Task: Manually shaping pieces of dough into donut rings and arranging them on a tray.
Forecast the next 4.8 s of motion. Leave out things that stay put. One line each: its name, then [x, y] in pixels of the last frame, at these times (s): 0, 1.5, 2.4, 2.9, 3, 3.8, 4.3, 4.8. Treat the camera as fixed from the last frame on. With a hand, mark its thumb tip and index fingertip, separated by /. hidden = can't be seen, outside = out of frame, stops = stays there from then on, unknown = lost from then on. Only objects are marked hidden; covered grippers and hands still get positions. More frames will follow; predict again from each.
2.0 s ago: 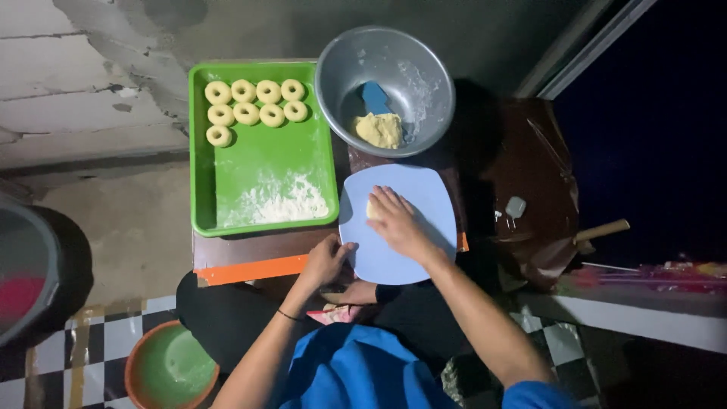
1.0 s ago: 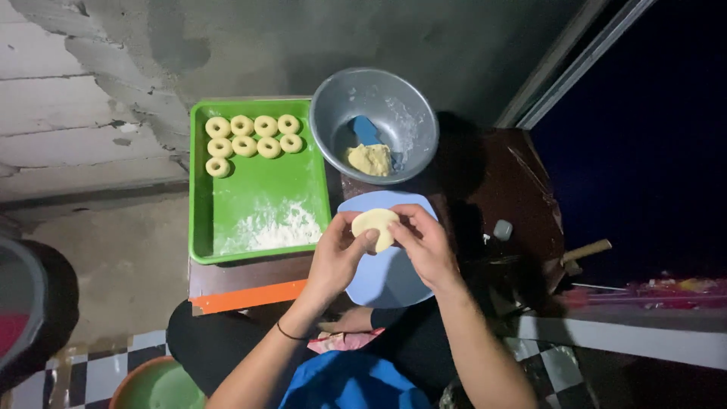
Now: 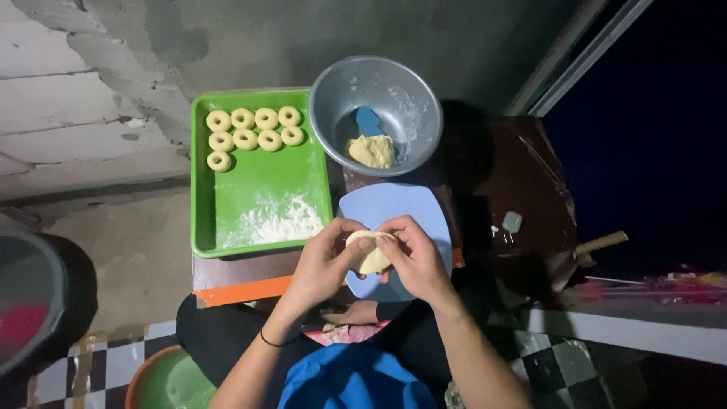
small piece of pale dough: [369, 250] [363, 258] [367, 261] [384, 273] [389, 269] [371, 250] [371, 252] [364, 248]
left hand: [366, 241]/[367, 233] [360, 256]/[362, 247] [362, 268]/[361, 249] [367, 288]/[375, 265] [366, 285]/[377, 263] [380, 263]/[370, 231] [373, 265]/[369, 238] [361, 253]/[355, 238]
right hand: [381, 238]/[380, 232] [372, 261]/[367, 251] [381, 268]/[376, 255] [406, 266]/[395, 254] [408, 265]/[402, 245] [383, 255]/[369, 262] [375, 258]/[376, 239] [372, 261]/[372, 236]

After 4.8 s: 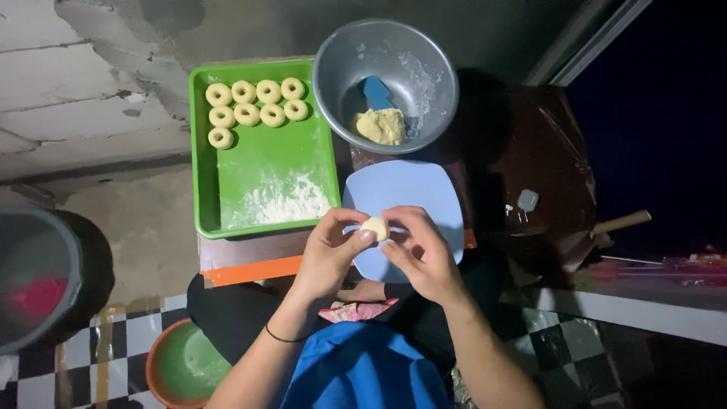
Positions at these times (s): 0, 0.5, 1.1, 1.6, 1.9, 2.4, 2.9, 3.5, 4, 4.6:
small piece of pale dough: [375, 229] [378, 234] [381, 243] [378, 241] [379, 238] [379, 237] [381, 249] [379, 237] stops
left hand: [371, 234]/[365, 218] [376, 244]/[375, 225] [369, 246]/[374, 233] [377, 258]/[367, 236] [377, 252]/[367, 234] [373, 257]/[366, 224] [374, 260]/[366, 247] [377, 252]/[371, 228] [366, 239]/[363, 223] [375, 245]/[364, 234]
right hand: [383, 243]/[383, 217] [391, 246]/[391, 216] [393, 252]/[392, 231] [390, 248]/[385, 231] [392, 246]/[390, 227] [399, 242]/[397, 224] [400, 250]/[399, 241] [392, 244]/[393, 226] [388, 239]/[384, 222] [389, 241]/[387, 224]

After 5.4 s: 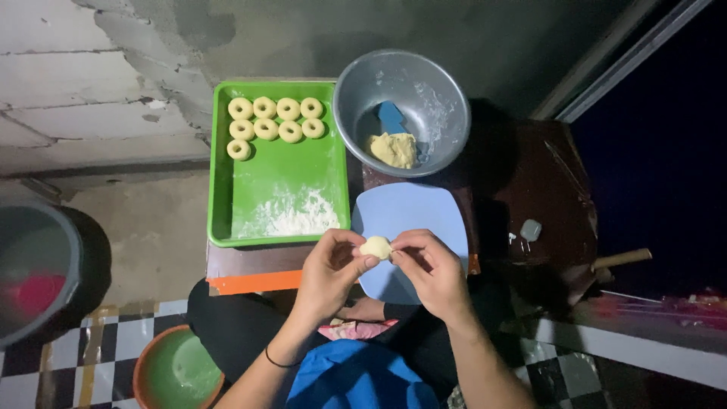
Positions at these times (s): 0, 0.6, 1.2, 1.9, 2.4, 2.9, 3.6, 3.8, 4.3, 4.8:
small piece of pale dough: [376, 248] [379, 239] [388, 232] [385, 249] [380, 249] [381, 248] [376, 249] [376, 245] [378, 242] [378, 250]
left hand: [381, 262]/[365, 243] [374, 245]/[372, 249] [384, 256]/[400, 245] [384, 260]/[385, 237] [377, 256]/[379, 227] [378, 260]/[376, 233] [376, 259]/[368, 235] [376, 256]/[368, 233] [376, 252]/[369, 228] [380, 260]/[370, 229]
right hand: [396, 253]/[394, 247] [387, 255]/[395, 247] [405, 246]/[404, 240] [396, 260]/[402, 248] [402, 247]/[404, 229] [389, 257]/[391, 237] [397, 247]/[391, 251] [385, 252]/[392, 257] [386, 254]/[392, 258] [394, 255]/[394, 245]

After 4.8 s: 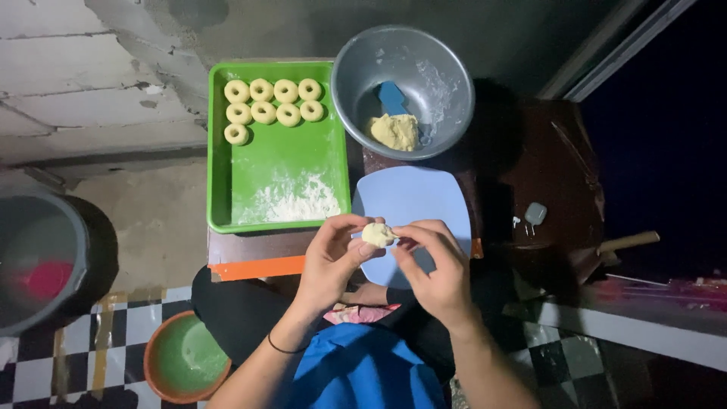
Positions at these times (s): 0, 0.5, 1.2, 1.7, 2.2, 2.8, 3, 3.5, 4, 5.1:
small piece of pale dough: [377, 235] [379, 239] [377, 241] [381, 237] [431, 210] [412, 209] [407, 208] [395, 207] [420, 192] hidden
left hand: [379, 246]/[369, 214] [381, 251]/[379, 226] [375, 242]/[375, 225] [372, 236]/[376, 212] [372, 225]/[379, 213] [356, 240]/[347, 251] [356, 239]/[347, 251] [358, 236]/[348, 247] [355, 228]/[347, 241] [360, 233]/[348, 245]
right hand: [394, 241]/[393, 230] [393, 242]/[391, 238] [393, 256]/[378, 224] [413, 224]/[405, 198] [423, 209]/[432, 191] [389, 228]/[382, 213] [394, 223]/[390, 215] [401, 200]/[406, 178] [410, 196]/[422, 173] [397, 218]/[392, 198]

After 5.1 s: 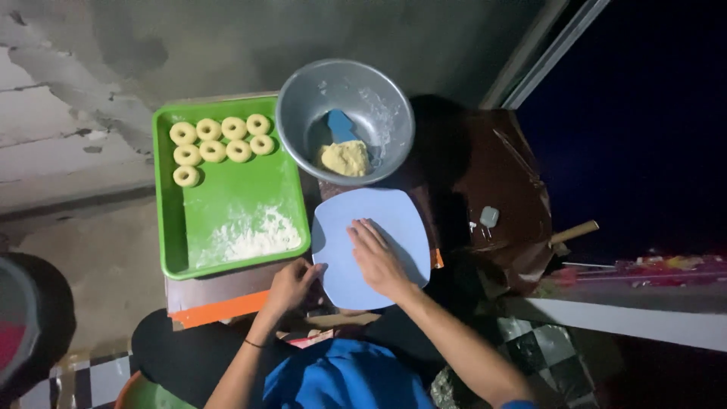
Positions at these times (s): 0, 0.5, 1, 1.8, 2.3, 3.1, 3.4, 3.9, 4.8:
small piece of pale dough: hidden hidden hidden hidden hidden hidden [375, 251] [364, 263] [371, 240]
left hand: [321, 267]/[311, 279] [323, 269]/[315, 260] [325, 264]/[318, 259] [324, 267]/[318, 266] stops
right hand: [355, 248]/[349, 230] [352, 257]/[344, 243] [355, 270]/[349, 255] [348, 221]/[355, 203] [367, 210]/[368, 197] [331, 235]/[329, 215] [363, 257]/[370, 241] [348, 282]/[344, 260] [341, 223]/[348, 206]

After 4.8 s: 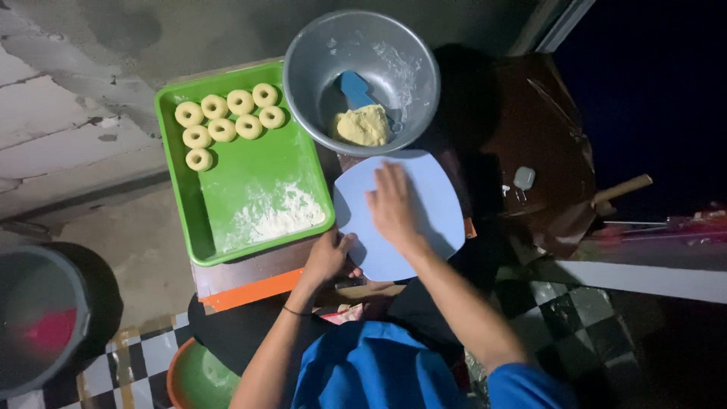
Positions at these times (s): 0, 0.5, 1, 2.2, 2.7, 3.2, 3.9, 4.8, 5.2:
small piece of pale dough: [399, 207] [402, 194] hidden [406, 192] [402, 214] [403, 225] [408, 206] [422, 213] [428, 216]
right hand: [367, 191]/[373, 172] [391, 192]/[400, 172] [388, 200]/[384, 186] [398, 183]/[403, 173] [392, 210]/[400, 194] [395, 229]/[397, 213] [391, 201]/[405, 179] [378, 252]/[375, 225] [433, 191]/[430, 208]

